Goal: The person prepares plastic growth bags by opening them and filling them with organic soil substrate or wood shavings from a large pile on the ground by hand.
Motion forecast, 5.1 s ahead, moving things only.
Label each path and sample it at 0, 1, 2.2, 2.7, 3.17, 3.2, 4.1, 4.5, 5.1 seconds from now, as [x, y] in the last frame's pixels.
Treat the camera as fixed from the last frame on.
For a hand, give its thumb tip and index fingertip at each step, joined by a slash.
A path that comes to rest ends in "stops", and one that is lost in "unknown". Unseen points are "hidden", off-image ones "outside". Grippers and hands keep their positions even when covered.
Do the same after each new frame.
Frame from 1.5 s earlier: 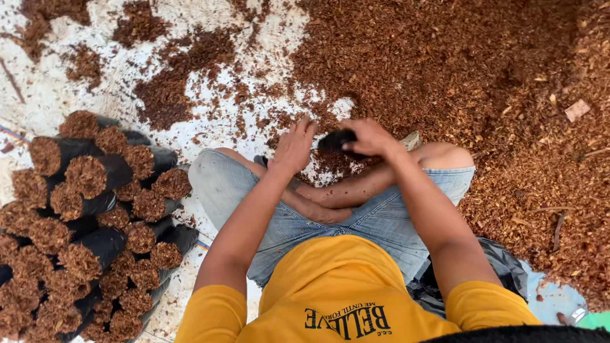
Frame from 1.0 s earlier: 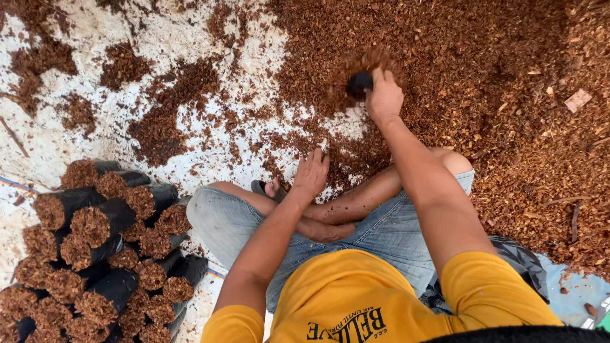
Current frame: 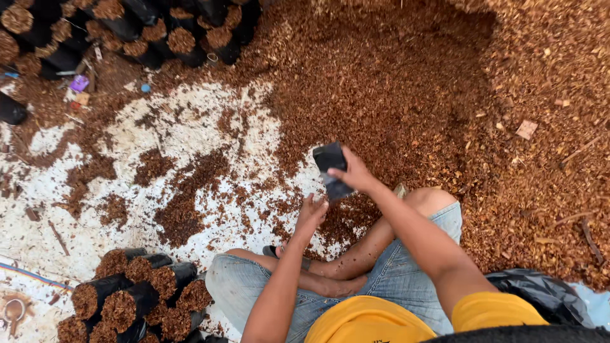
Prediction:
bundle of flat black plastic bags: [333, 171] [315, 225] [313, 216] [319, 236] [321, 249] stops
left hand: [330, 205]/[314, 197] [318, 224]/[315, 236] [298, 217]/[299, 226] [319, 235]/[316, 242] [305, 235]/[304, 241] [308, 236]/[307, 242] [306, 227]/[301, 229] [317, 235]/[316, 240] [310, 244]/[306, 241]
right hand: [326, 180]/[330, 159] [310, 238]/[307, 225] [320, 225]/[318, 211] [315, 252]/[303, 221] [314, 255]/[299, 229] [315, 255]/[300, 239] [317, 235]/[319, 227] [319, 245]/[318, 230] [326, 222]/[328, 222]

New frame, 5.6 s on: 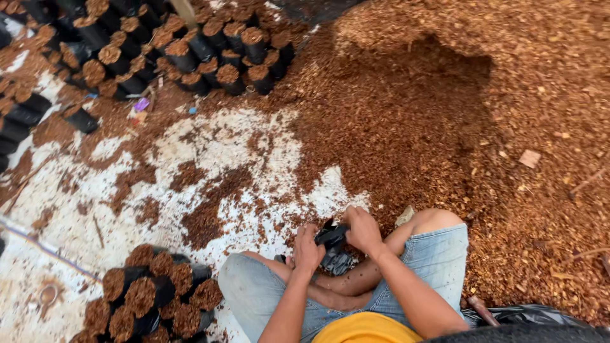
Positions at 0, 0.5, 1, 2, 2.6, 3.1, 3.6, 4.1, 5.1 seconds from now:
black plastic grow bag: [331, 235] [332, 247] [336, 212] [362, 181] [356, 183] [356, 185] [362, 186] [352, 179] [358, 182]
left hand: [319, 248]/[317, 234] [330, 245]/[333, 231] [323, 216]/[328, 215] [358, 189]/[356, 175] [357, 195]/[355, 177] [352, 202]/[361, 183] [354, 192]/[359, 197] [349, 190]/[350, 177] [353, 196]/[349, 184]
right hand: [350, 238]/[351, 226] [339, 256]/[340, 258] [331, 207]/[330, 207] [379, 144]/[370, 145] [365, 187]/[358, 176] [368, 177]/[366, 155] [375, 166]/[379, 157] [363, 180]/[352, 177] [373, 176]/[377, 165]

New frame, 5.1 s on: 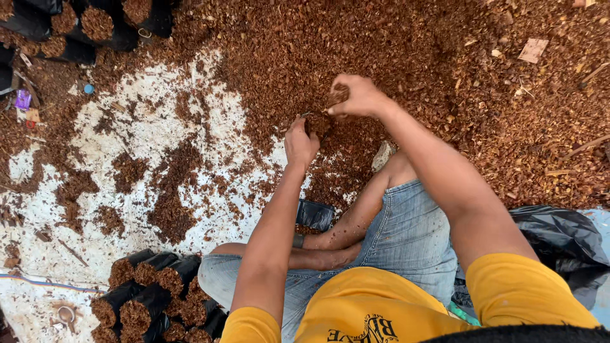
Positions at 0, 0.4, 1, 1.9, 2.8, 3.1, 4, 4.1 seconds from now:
black plastic grow bag: [316, 125] [314, 128] [315, 131] [312, 129] [315, 133] [306, 140] [311, 134] [312, 139]
left hand: [315, 145]/[308, 128] [308, 152]/[302, 124] [306, 149]/[305, 128] [316, 139]/[300, 127] [318, 149]/[302, 135] [305, 152]/[296, 145] [305, 151]/[290, 134] [307, 154]/[293, 138]
right hand: [331, 118]/[333, 99] [311, 116]/[324, 86] [345, 115]/[343, 112] [325, 132]/[320, 118] [344, 133]/[326, 123] [317, 146]/[309, 121] [318, 147]/[322, 124] [321, 125]/[320, 107]

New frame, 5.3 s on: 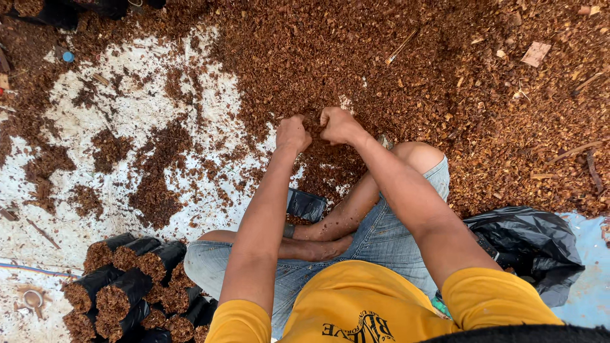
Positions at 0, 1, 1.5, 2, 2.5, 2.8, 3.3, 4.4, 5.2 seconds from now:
black plastic grow bag: [314, 131] [317, 137] [315, 134] [315, 140] [319, 135] [279, 140] [148, 325] [121, 298] [121, 298]
left hand: [310, 139]/[310, 126] [314, 146]/[304, 133] [309, 145]/[308, 145] [318, 146]/[317, 139] [323, 142]/[306, 136] [271, 162]/[262, 151] [156, 336]/[157, 332] [307, 219]/[305, 207] [304, 212]/[305, 192]
right hand: [320, 143]/[318, 132] [338, 120]/[303, 101] [319, 143]/[310, 117] [325, 140]/[326, 119] [321, 111]/[320, 118] [329, 97]/[324, 100] [337, 109]/[337, 115] [305, 197]/[308, 185] [294, 139]/[285, 127]

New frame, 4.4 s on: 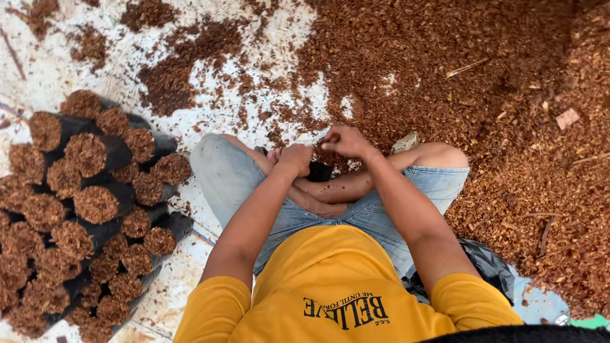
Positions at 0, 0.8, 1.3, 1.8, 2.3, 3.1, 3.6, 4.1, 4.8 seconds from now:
bundle of flat black plastic bags: [318, 171] [318, 168] [327, 157] [334, 151] [336, 152] [327, 151] [324, 139] [335, 134] [321, 140]
black plastic grow bag: hidden hidden hidden hidden hidden hidden hidden [323, 126] [290, 127]
left hand: [309, 174]/[310, 164] [306, 168]/[314, 152] [324, 157]/[322, 153] [315, 136]/[327, 138] [313, 152]/[322, 140] [317, 141]/[316, 149] [320, 147]/[311, 146] [320, 150]/[319, 155] [282, 126]/[284, 134]
right hand: [320, 152]/[324, 145] [340, 94]/[336, 81] [325, 140]/[321, 123] [335, 159]/[332, 145] [335, 162]/[336, 147] [325, 145]/[315, 140] [326, 147]/[324, 128] [329, 141]/[335, 123] [328, 142]/[335, 132]

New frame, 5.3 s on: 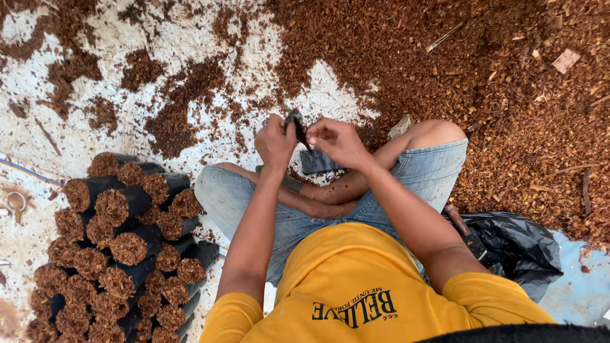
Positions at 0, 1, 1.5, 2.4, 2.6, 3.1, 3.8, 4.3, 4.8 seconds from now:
black plastic grow bag: [296, 128] [336, 87] [339, 89] [347, 89] [346, 90] [347, 90] [336, 90] stops
left hand: [288, 128]/[284, 133] [331, 78]/[328, 80] [330, 98]/[333, 93] [333, 101]/[337, 87] [342, 98]/[330, 110] [339, 101]/[349, 82] [332, 101]/[336, 87] [346, 106]/[341, 100] [338, 99]/[342, 81]
right hand: [310, 146]/[309, 139] [365, 60]/[358, 10] [370, 40]/[377, 34] [346, 84]/[339, 84] [390, 21]/outside [394, 57]/[392, 45] [337, 103]/[333, 103] [382, 72]/[370, 61] [346, 94]/[338, 85]

